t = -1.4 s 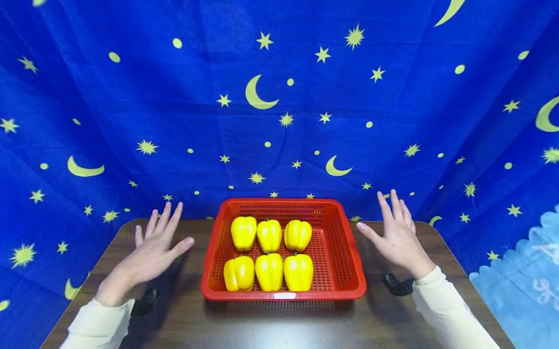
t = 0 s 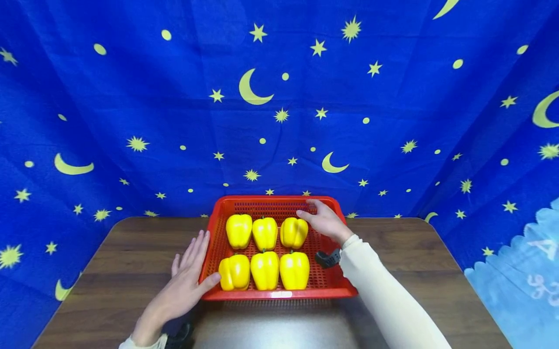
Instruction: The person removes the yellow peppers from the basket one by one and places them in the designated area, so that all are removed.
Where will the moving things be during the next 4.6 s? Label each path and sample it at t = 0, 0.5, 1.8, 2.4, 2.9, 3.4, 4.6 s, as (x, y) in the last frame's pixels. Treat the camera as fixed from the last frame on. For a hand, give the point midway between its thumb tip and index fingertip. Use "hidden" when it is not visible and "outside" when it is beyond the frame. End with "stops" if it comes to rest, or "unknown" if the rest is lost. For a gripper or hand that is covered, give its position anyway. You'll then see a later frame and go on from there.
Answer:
yellow bell pepper: (293, 233) (293, 233) (293, 233) (294, 230) (297, 226) (301, 224) (332, 218)
right hand: (300, 207) (296, 219) (293, 228) (295, 223) (297, 218) (303, 216) (339, 210)

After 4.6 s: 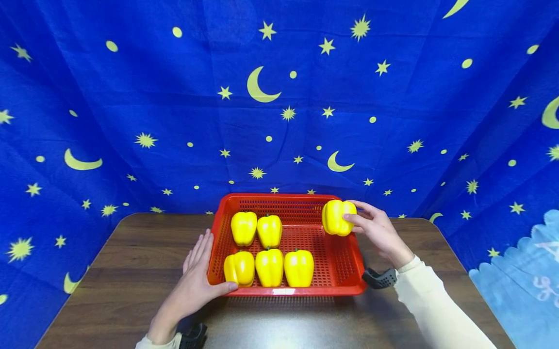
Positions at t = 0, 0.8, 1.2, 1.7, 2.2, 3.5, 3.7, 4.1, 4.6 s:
yellow bell pepper: (338, 217) (359, 215) (365, 214) (370, 217) (369, 220) (366, 228) stops
right hand: (345, 209) (367, 205) (374, 204) (377, 207) (377, 212) (372, 221) (373, 221) (374, 221) (380, 218)

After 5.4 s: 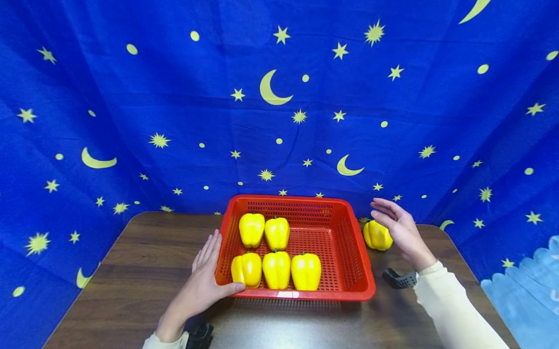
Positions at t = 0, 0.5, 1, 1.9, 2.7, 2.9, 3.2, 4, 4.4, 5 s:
yellow bell pepper: (277, 234) (277, 234) (277, 234) (277, 234) (277, 233) (277, 233) (277, 233) (282, 227) (289, 224) (306, 223)
right hand: (371, 206) (339, 206) (312, 209) (282, 220) (278, 226) (277, 226) (277, 226) (284, 218) (291, 214) (309, 212)

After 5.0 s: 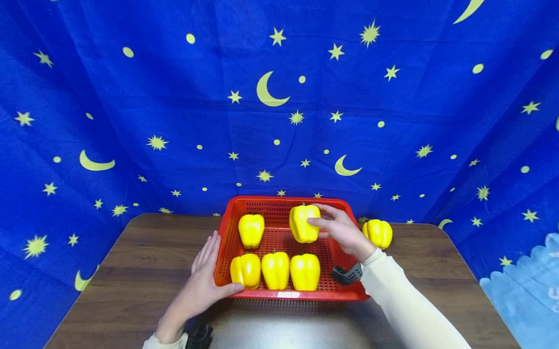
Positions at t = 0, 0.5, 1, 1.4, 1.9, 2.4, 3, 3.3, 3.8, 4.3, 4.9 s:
yellow bell pepper: (304, 223) (325, 222) (343, 224) (362, 227) (379, 227) (389, 231) (403, 232) (407, 230) (410, 230) stops
right hand: (307, 213) (328, 212) (348, 214) (369, 217) (385, 217) (396, 223) (410, 223) (414, 221) (417, 222) (418, 223) (411, 226)

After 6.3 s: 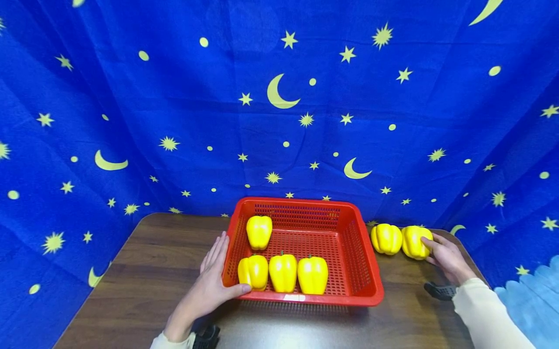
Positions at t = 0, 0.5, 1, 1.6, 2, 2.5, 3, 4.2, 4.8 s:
right hand: (425, 235) (424, 236) (427, 225) (391, 216) (363, 213) (326, 214) (304, 213) (268, 220) (265, 223)

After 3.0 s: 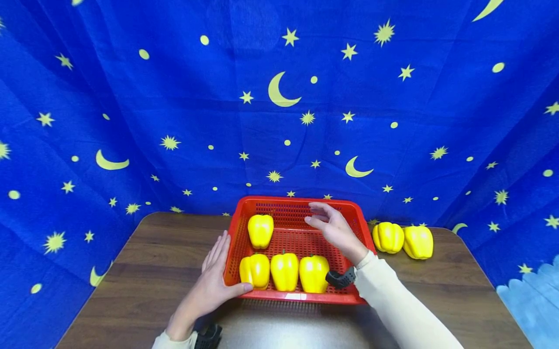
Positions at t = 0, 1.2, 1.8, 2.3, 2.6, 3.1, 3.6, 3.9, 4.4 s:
yellow bell pepper: (260, 231) (260, 231) (260, 231) (260, 231) (260, 231) (262, 228) (271, 224) (277, 222) (298, 222)
right hand: (305, 212) (269, 219) (266, 222) (262, 224) (261, 225) (263, 220) (273, 217) (280, 214) (302, 214)

